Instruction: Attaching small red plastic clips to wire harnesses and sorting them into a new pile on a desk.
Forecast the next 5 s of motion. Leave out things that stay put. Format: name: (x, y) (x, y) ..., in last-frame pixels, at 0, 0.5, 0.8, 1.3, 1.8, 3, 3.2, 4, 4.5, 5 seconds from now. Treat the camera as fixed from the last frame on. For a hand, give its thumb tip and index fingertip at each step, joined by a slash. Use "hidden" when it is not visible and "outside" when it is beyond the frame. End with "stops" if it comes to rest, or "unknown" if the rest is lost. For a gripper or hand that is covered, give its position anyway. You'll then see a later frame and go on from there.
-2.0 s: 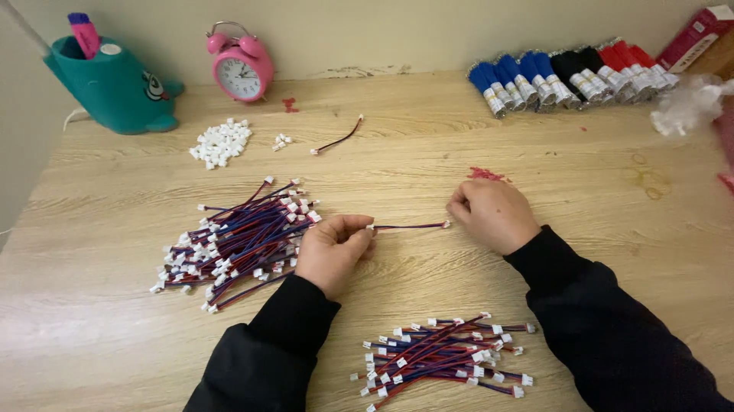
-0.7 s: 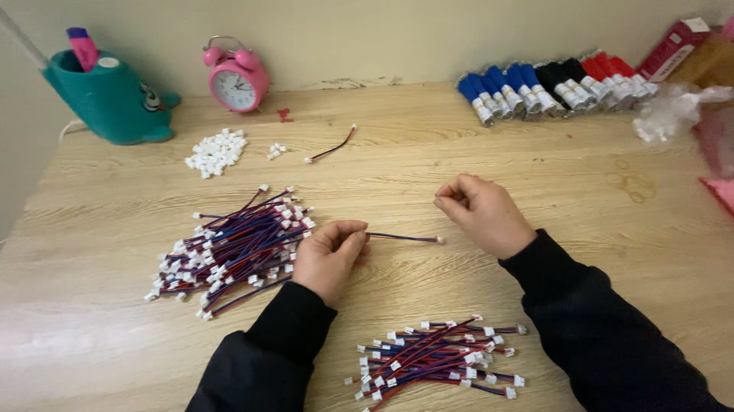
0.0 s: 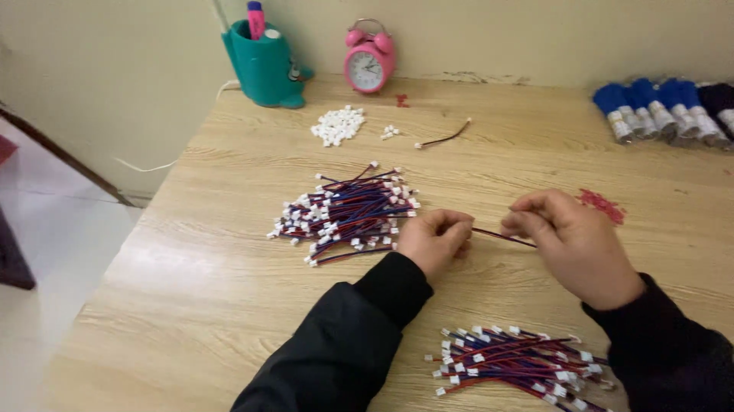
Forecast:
red and blue wire harness with white connectors: (502, 236) (505, 232) (510, 225) (515, 230) (517, 232) (431, 206) (370, 226) stops
bunch of red and blue wire harnesses: (516, 364) (516, 364) (516, 364) (516, 364) (516, 364) (516, 364) (515, 364) (522, 316) (510, 277) (516, 297)
left hand: (469, 224)/(471, 224) (464, 227)/(463, 216) (468, 225)/(464, 210) (476, 228)/(470, 210) (476, 231)/(470, 210) (386, 188)/(384, 168) (321, 175)/(321, 169) (525, 339)/(541, 304) (510, 294)/(520, 275) (510, 255)/(504, 219)
right hand: (514, 216)/(514, 215) (499, 233)/(497, 222) (501, 228)/(496, 217) (493, 228)/(494, 228) (493, 232)/(496, 227) (517, 299)/(517, 278) (520, 378)/(521, 335) (593, 254)/(591, 249) (591, 277)/(595, 270) (596, 266)/(605, 267)

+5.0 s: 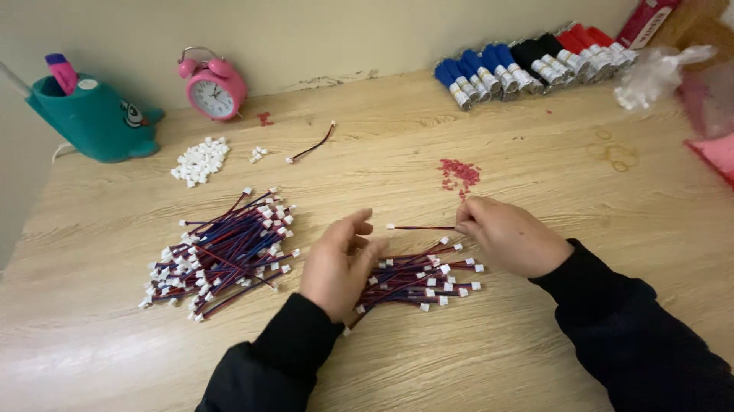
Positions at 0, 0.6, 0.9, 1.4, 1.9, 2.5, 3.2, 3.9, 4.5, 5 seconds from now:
red and blue wire harness with white connectors: (427, 228) (414, 226) (405, 219) (395, 197) (396, 200) (396, 204) (397, 207) (397, 205) (381, 210) (383, 218)
left hand: (383, 246)/(370, 213) (376, 234)/(377, 224) (365, 225)/(367, 217) (351, 223)/(353, 213) (352, 223)/(352, 213) (353, 223)/(354, 212) (352, 223)/(355, 213) (355, 222)/(358, 211) (355, 217)/(354, 208) (356, 222)/(346, 205)
right hand: (458, 229)/(467, 227) (449, 222)/(451, 219) (439, 226)/(441, 220) (486, 206)/(477, 203) (462, 213)/(459, 208) (443, 223)/(450, 218) (458, 220)/(456, 211) (470, 199)/(475, 190) (376, 215)/(372, 204) (359, 219)/(340, 205)

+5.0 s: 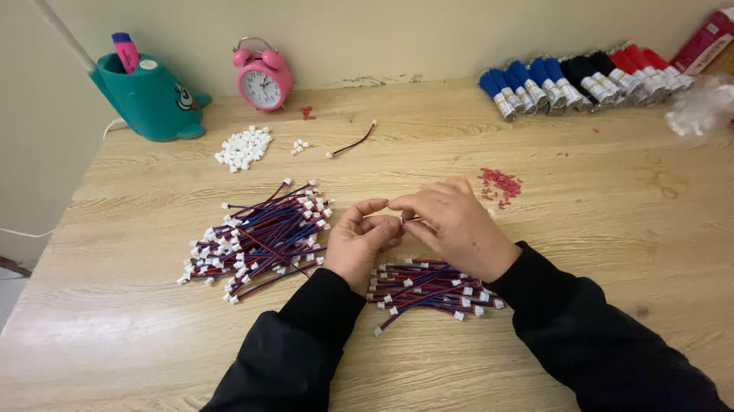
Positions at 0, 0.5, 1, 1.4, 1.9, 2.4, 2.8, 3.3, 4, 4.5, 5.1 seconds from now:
red and blue wire harness with white connectors: (429, 221) (437, 223) (435, 224) (445, 226) (325, 260) stops
red and blue wire harness with white connectors: hidden hidden hidden hidden (425, 279) (450, 234) (448, 224) (432, 208) (436, 212) (436, 221) (448, 227)
left hand: (396, 222)/(386, 205) (393, 221)/(382, 203) (394, 222)/(380, 198) (397, 224)/(387, 193) (214, 230)/(202, 209) (414, 231)/(416, 222) (408, 230)/(409, 223) (389, 222)/(387, 211) (393, 222)/(392, 212) (397, 222)/(398, 212) (412, 227)/(406, 215)
right hand: (404, 219)/(388, 204) (405, 220)/(402, 217) (409, 221)/(402, 220) (413, 223)/(402, 221) (431, 302)/(437, 288) (452, 240)/(457, 235) (448, 232)/(457, 225) (488, 211)/(495, 208) (481, 185)/(478, 169) (437, 220)/(430, 214) (420, 230)/(413, 213)

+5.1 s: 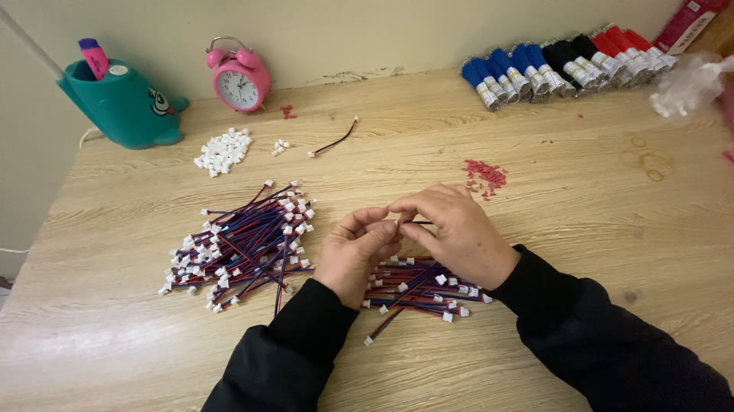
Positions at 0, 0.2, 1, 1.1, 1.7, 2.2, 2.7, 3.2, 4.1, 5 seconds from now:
red and blue wire harness with white connectors: (429, 223) (428, 224) (427, 225) (427, 225) (428, 225) (426, 227) (426, 227) (428, 225) (247, 261) (247, 261)
red and blue wire harness with white connectors: hidden hidden hidden hidden hidden hidden hidden hidden (420, 282) (427, 235)
left hand: (393, 225)/(387, 213) (396, 229)/(388, 217) (391, 227)/(384, 212) (391, 226)/(384, 211) (390, 226)/(383, 208) (389, 227)/(381, 207) (390, 226)/(381, 204) (387, 229)/(378, 201) (198, 232)/(192, 213) (392, 228)/(393, 220)
right hand: (399, 228)/(391, 211) (398, 228)/(394, 214) (404, 226)/(399, 220) (401, 223)/(393, 219) (400, 223)/(390, 216) (399, 224)/(390, 221) (397, 225)/(392, 223) (406, 228)/(394, 223) (412, 297)/(416, 283) (427, 243)/(420, 231)

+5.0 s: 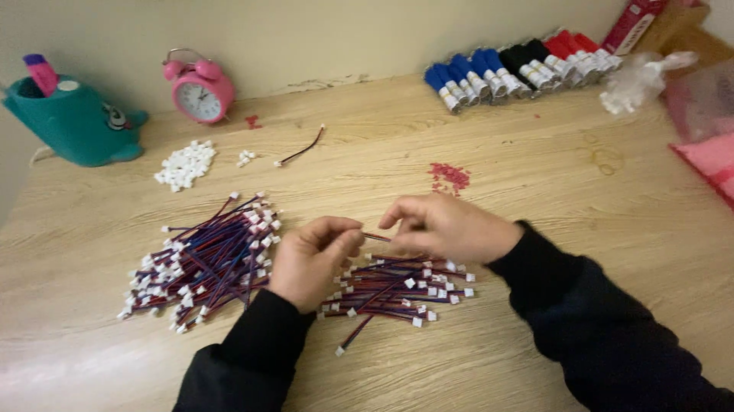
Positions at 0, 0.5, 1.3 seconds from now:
red and blue wire harness with white connectors: (392, 240) (386, 222) (385, 227)
left hand: (358, 235)/(360, 227) (344, 228)/(345, 222) (346, 233)/(347, 222)
right hand: (391, 249)/(384, 238) (448, 188)/(440, 194) (425, 188)/(426, 184)

